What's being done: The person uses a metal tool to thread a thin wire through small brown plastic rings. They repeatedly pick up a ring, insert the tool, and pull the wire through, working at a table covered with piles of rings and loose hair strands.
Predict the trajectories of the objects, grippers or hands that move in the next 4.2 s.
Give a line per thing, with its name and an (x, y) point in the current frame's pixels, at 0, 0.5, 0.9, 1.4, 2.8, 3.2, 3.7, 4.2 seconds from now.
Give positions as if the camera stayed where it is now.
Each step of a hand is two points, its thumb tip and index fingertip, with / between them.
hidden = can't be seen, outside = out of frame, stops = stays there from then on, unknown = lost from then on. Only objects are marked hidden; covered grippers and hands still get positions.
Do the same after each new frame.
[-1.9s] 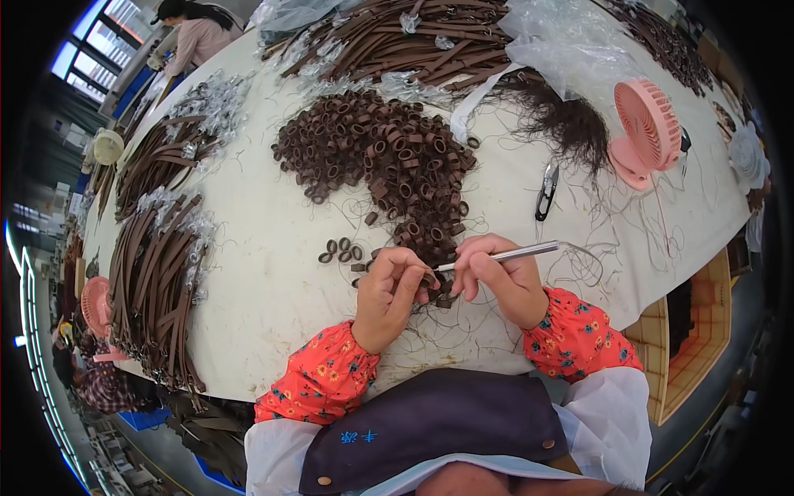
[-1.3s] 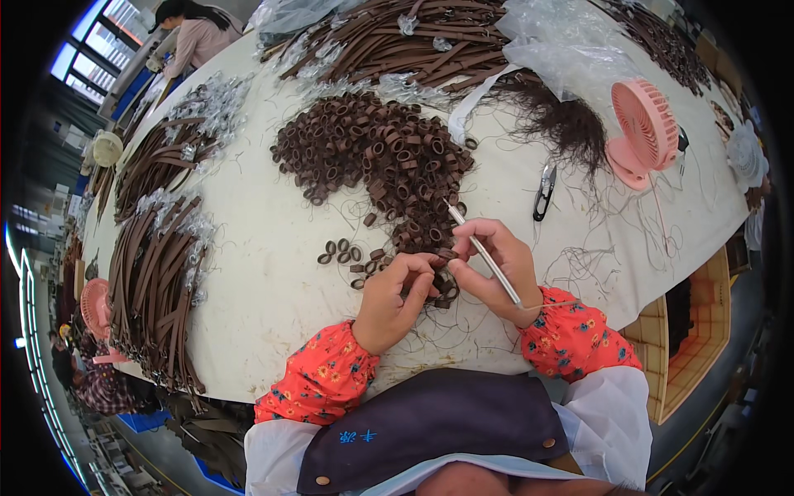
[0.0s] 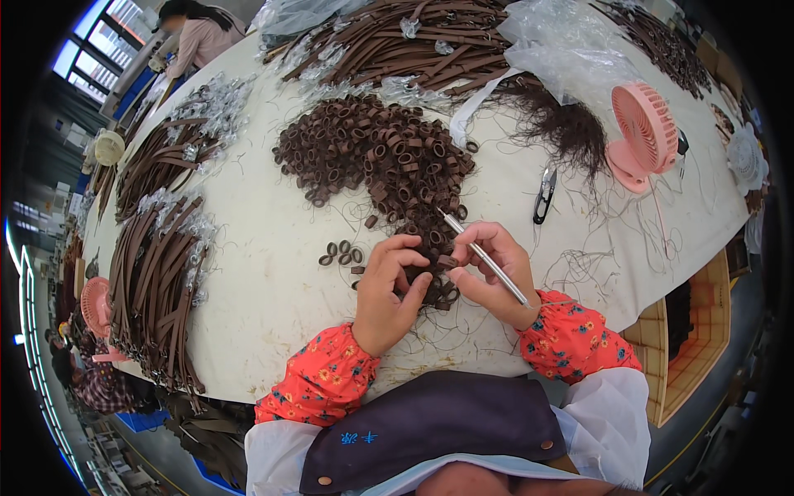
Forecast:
silver metal pen-shaped tool: (486, 259) (477, 266) (509, 252) (501, 259) (512, 249) (479, 278) stops
small brown ring: (447, 262) (438, 273) (421, 263) (423, 266) hidden hidden hidden hidden
left hand: (422, 278)/(421, 259) (428, 284)/(429, 274) (416, 268)/(415, 264) (418, 270)/(418, 269) (427, 282)/(425, 268) (434, 299)/(433, 284) (443, 293)/(444, 265) (431, 281)/(435, 274)
right hand: (455, 275)/(460, 239) (450, 282)/(449, 252) (496, 249)/(473, 253) (483, 261)/(464, 263) (490, 246)/(475, 243) (452, 291)/(453, 270) stops

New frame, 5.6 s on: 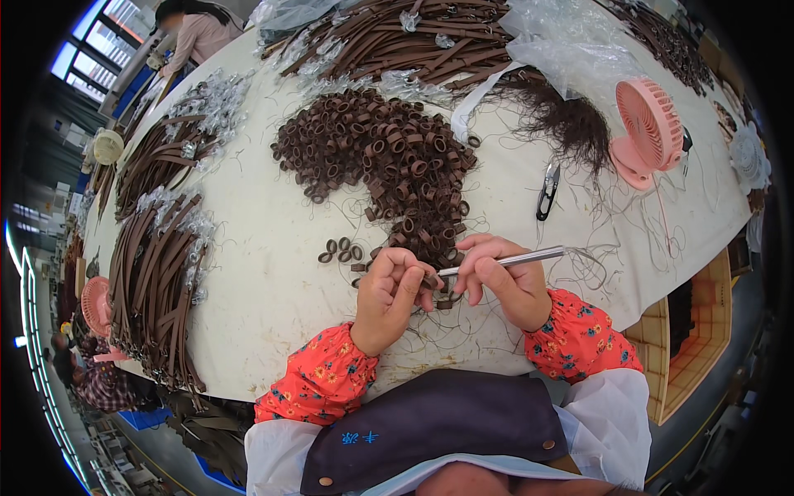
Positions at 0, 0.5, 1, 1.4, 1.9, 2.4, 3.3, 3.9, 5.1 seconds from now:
silver metal pen-shaped tool: (502, 262) (480, 272) (478, 271) (500, 258) (501, 258) (480, 260) (508, 255) (505, 263) (477, 261)
small brown ring: (432, 281) (447, 275) (436, 280) (431, 280) (431, 280) (443, 269) (431, 267) (431, 266) (440, 269)
left hand: (417, 269)/(417, 266) (432, 281)/(438, 269) (419, 270)/(425, 267) (417, 266)/(419, 264) (416, 265)/(418, 264) (438, 278)/(439, 261) (423, 270)/(424, 269) (424, 269)/(425, 270) (431, 275)/(431, 266)
right hand: (483, 267)/(466, 268) (457, 277)/(457, 258) (458, 277)/(456, 257) (486, 260)/(466, 266) (479, 265)/(464, 265) (453, 276)/(454, 241) (492, 255)/(472, 259) (484, 265)/(470, 270) (453, 276)/(452, 255)

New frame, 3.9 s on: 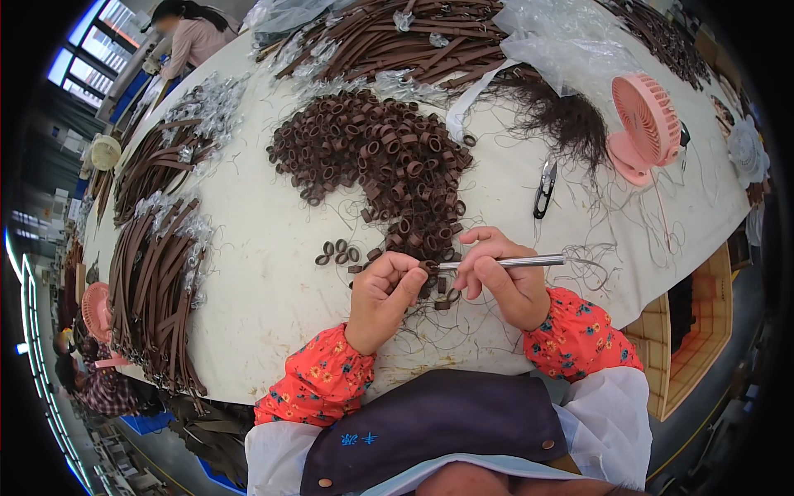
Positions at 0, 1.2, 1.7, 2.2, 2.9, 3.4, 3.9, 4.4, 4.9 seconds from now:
silver metal pen-shaped tool: (501, 263) (473, 261) (486, 259) (494, 280) (516, 251) (488, 261) (473, 274) (472, 279) (499, 260)
left hand: (421, 270)/(421, 271) (428, 276)/(428, 267) (416, 266)/(421, 262) (411, 262)/(419, 260) (384, 255)/(384, 248) (431, 282)/(428, 273) (428, 284)/(432, 275) (425, 280)/(431, 272) (412, 270)/(416, 267)
right hand: (480, 266)/(466, 270) (449, 277)/(448, 256) (466, 262)/(462, 239) (469, 282)/(461, 282) (499, 246)/(482, 250) (469, 266)/(462, 251) (447, 288)/(448, 269) (449, 288)/(450, 272) (488, 260)/(466, 268)

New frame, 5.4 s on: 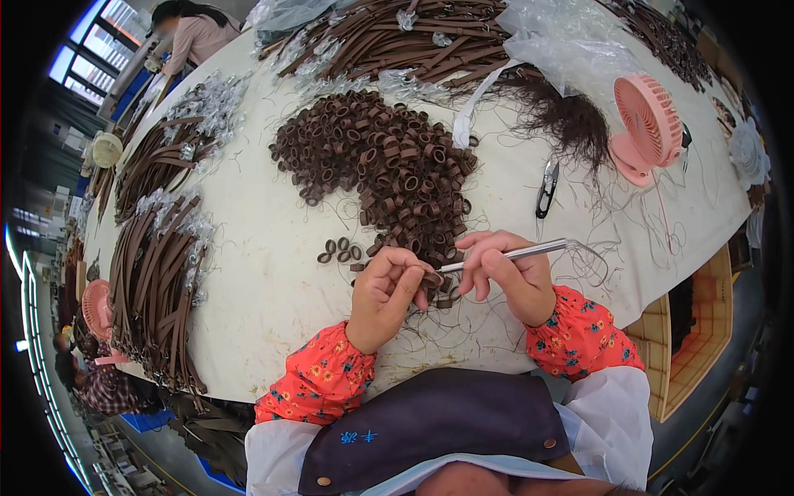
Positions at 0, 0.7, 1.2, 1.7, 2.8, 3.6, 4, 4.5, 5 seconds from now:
silver metal pen-shaped tool: (502, 257) (472, 273) (470, 277) (467, 279) (498, 257) (477, 276) (470, 284) (498, 257) (500, 260)
left hand: (415, 269)/(418, 266) (428, 280)/(430, 272) (432, 281)/(435, 280) (433, 283)/(436, 272) (417, 270)/(421, 268) (428, 275)/(435, 270) (421, 270)/(426, 268) (417, 266)/(420, 266) (416, 266)/(419, 266)
right hand: (489, 259)/(469, 261) (459, 278)/(453, 259) (457, 283)/(450, 265) (454, 289)/(447, 269) (481, 261)/(462, 267) (455, 284)/(456, 261) (450, 289)/(445, 268) (480, 261)/(462, 268) (473, 271)/(462, 263)

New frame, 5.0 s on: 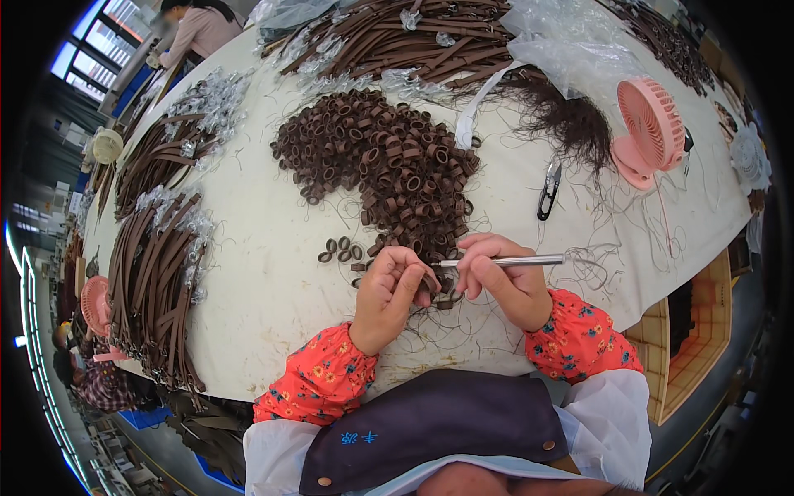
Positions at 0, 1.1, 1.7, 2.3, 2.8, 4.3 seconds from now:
silver metal pen-shaped tool: (501, 262) (517, 253) (508, 263) (476, 268) (475, 273) (518, 243)
small brown ring: (431, 283) (430, 267) (429, 265) hidden hidden hidden
left hand: (417, 266)/(419, 266) (423, 270)/(425, 271) (422, 269)/(425, 271) (430, 282)/(435, 273) (433, 284)/(442, 280) (405, 272)/(413, 258)
right hand: (474, 272)/(464, 264) (502, 255)/(481, 257) (490, 264)/(473, 269) (451, 286)/(447, 256) (453, 288)/(445, 259) (506, 239)/(482, 246)

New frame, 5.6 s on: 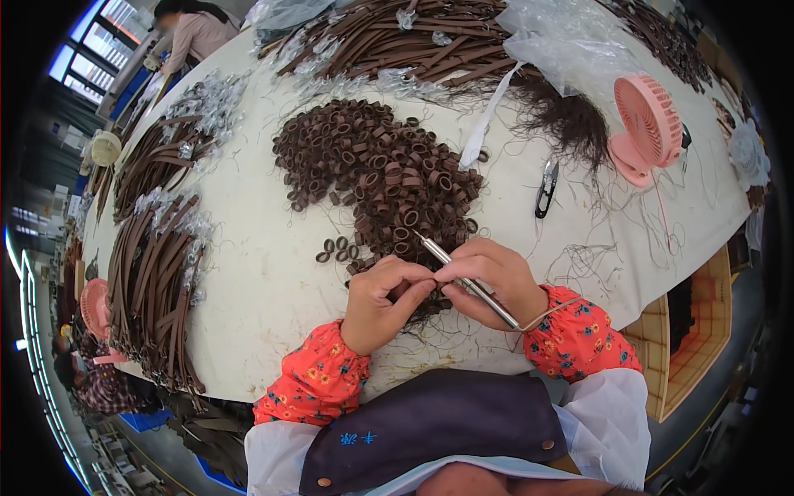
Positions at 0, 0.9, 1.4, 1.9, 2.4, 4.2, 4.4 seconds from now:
silver metal pen-shaped tool: (469, 283) (476, 281) (512, 227) (514, 208) (506, 219) (482, 266) (485, 273)
small brown ring: (440, 283) (445, 283) (479, 221) (484, 200) (479, 208) (444, 268) (439, 262)
left hand: (426, 283)/(429, 277) (432, 288)/(435, 275) (414, 244)/(427, 213) (410, 187)/(412, 163) (410, 296)/(415, 273) (437, 278)/(438, 268) (429, 268)/(433, 262)
right hand: (453, 287)/(447, 271) (457, 285)/(451, 268) (487, 226)/(493, 203) (490, 207)/(498, 184) (485, 217)/(488, 199) (458, 266)/(459, 251) (459, 273)/(459, 262)

